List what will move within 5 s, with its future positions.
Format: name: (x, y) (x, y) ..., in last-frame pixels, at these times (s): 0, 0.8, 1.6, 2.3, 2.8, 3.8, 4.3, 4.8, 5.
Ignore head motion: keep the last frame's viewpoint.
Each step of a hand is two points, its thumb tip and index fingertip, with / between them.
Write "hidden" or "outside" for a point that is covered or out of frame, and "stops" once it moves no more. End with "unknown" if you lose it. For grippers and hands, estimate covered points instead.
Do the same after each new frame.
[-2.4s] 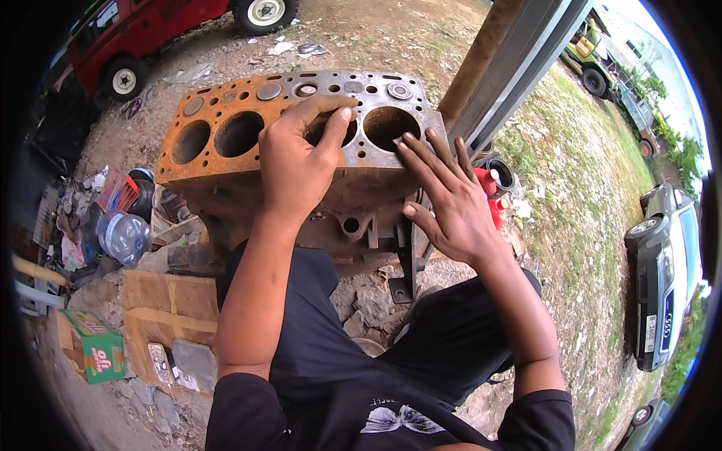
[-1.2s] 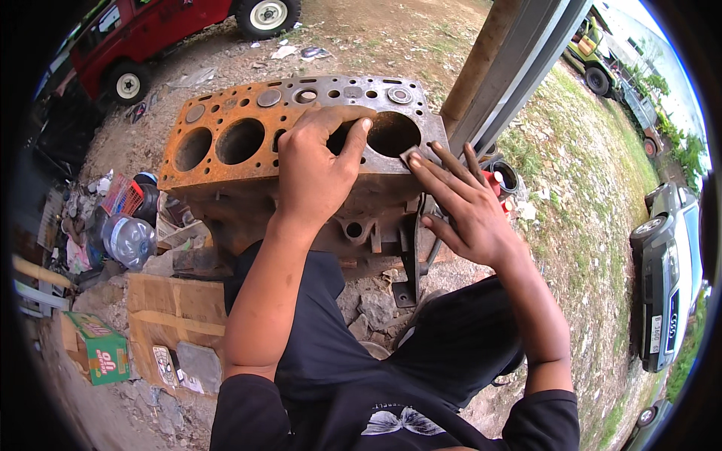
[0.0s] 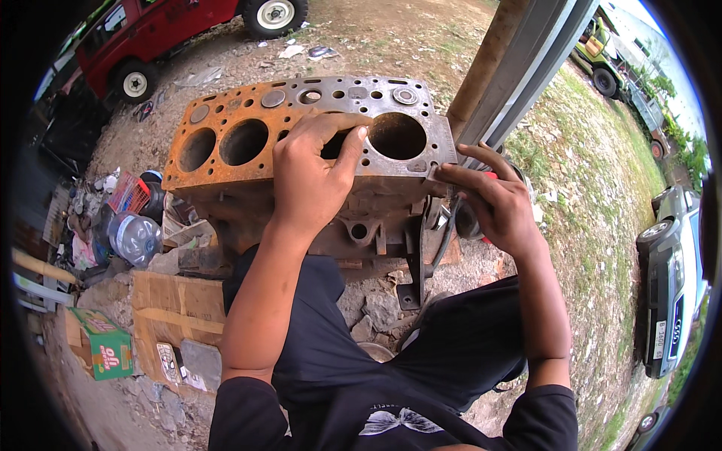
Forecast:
small folded piece of brown sandpaper: (433, 173) (425, 156) (434, 148) (413, 172) (399, 167) (418, 166) (400, 165) (408, 165) (395, 163)
left hand: (358, 132)/(359, 124) (412, 158)/(413, 139) (412, 151)/(413, 138) (382, 133)/(380, 129) (387, 133)/(384, 125) (377, 121)/(374, 117) (376, 122)/(372, 115) (368, 120)/(365, 116) (374, 122)/(372, 118)
right hand: (462, 192)/(445, 166) (432, 163)/(428, 155) (442, 155)/(444, 141) (431, 170)/(423, 163) (413, 167)/(406, 159) (428, 163)/(423, 152) (409, 163)/(408, 154) (415, 170)/(419, 163) (404, 165)/(409, 155)

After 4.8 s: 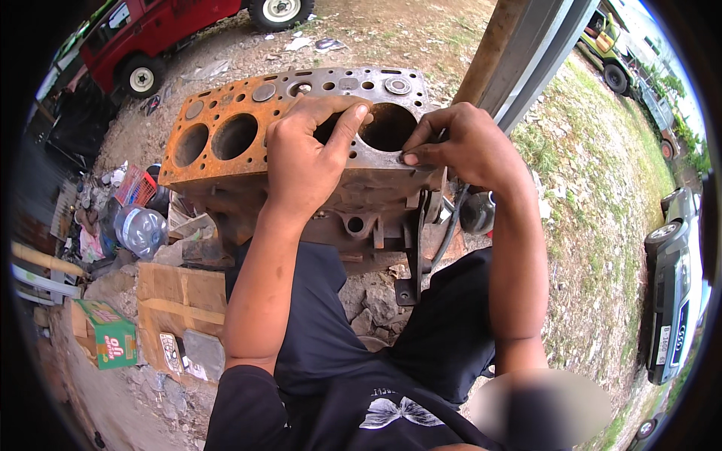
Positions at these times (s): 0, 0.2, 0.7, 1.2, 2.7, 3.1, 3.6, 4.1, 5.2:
small folded piece of brown sandpaper: (404, 158) (390, 155) (379, 157) (410, 155) (393, 154) (397, 157) (409, 159) (382, 151) (375, 152)
left hand: (360, 111)/(357, 107) (365, 113)/(365, 109) (348, 110)/(349, 107) (368, 112)/(370, 109) (348, 107)/(350, 106) (352, 106)/(354, 105) (346, 101)/(349, 101) (358, 99)/(358, 95) (354, 103)/(354, 100)
right hand: (411, 163)/(416, 156) (400, 158)/(406, 148) (390, 159)/(394, 148) (417, 157)/(418, 148) (400, 158)/(412, 148) (404, 158)/(411, 151) (411, 162)/(419, 154) (393, 150)/(402, 146) (386, 150)/(394, 145)

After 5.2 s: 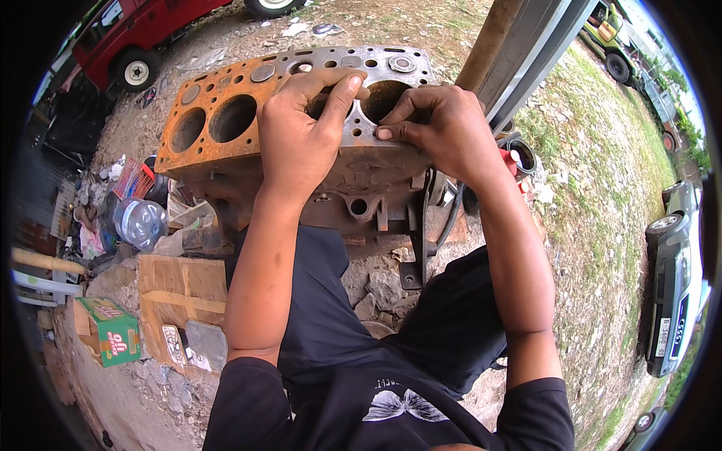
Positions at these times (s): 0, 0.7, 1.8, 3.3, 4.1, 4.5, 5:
small folded piece of brown sandpaper: (377, 131) (384, 125) (520, 87) (401, 143) (377, 143) (378, 142) (356, 144)
left hand: (354, 79)/(354, 78) (340, 88)/(341, 85) (312, 97)/(321, 92) (333, 102)/(335, 93) (308, 90)/(307, 83) (288, 100)/(288, 91) (290, 101)/(290, 91)
right hand: (388, 129)/(396, 123) (396, 124)/(404, 116) (515, 94)/(510, 89) (437, 165)/(408, 139) (420, 169)/(382, 137) (421, 166)/(379, 138) (412, 170)/(369, 138)

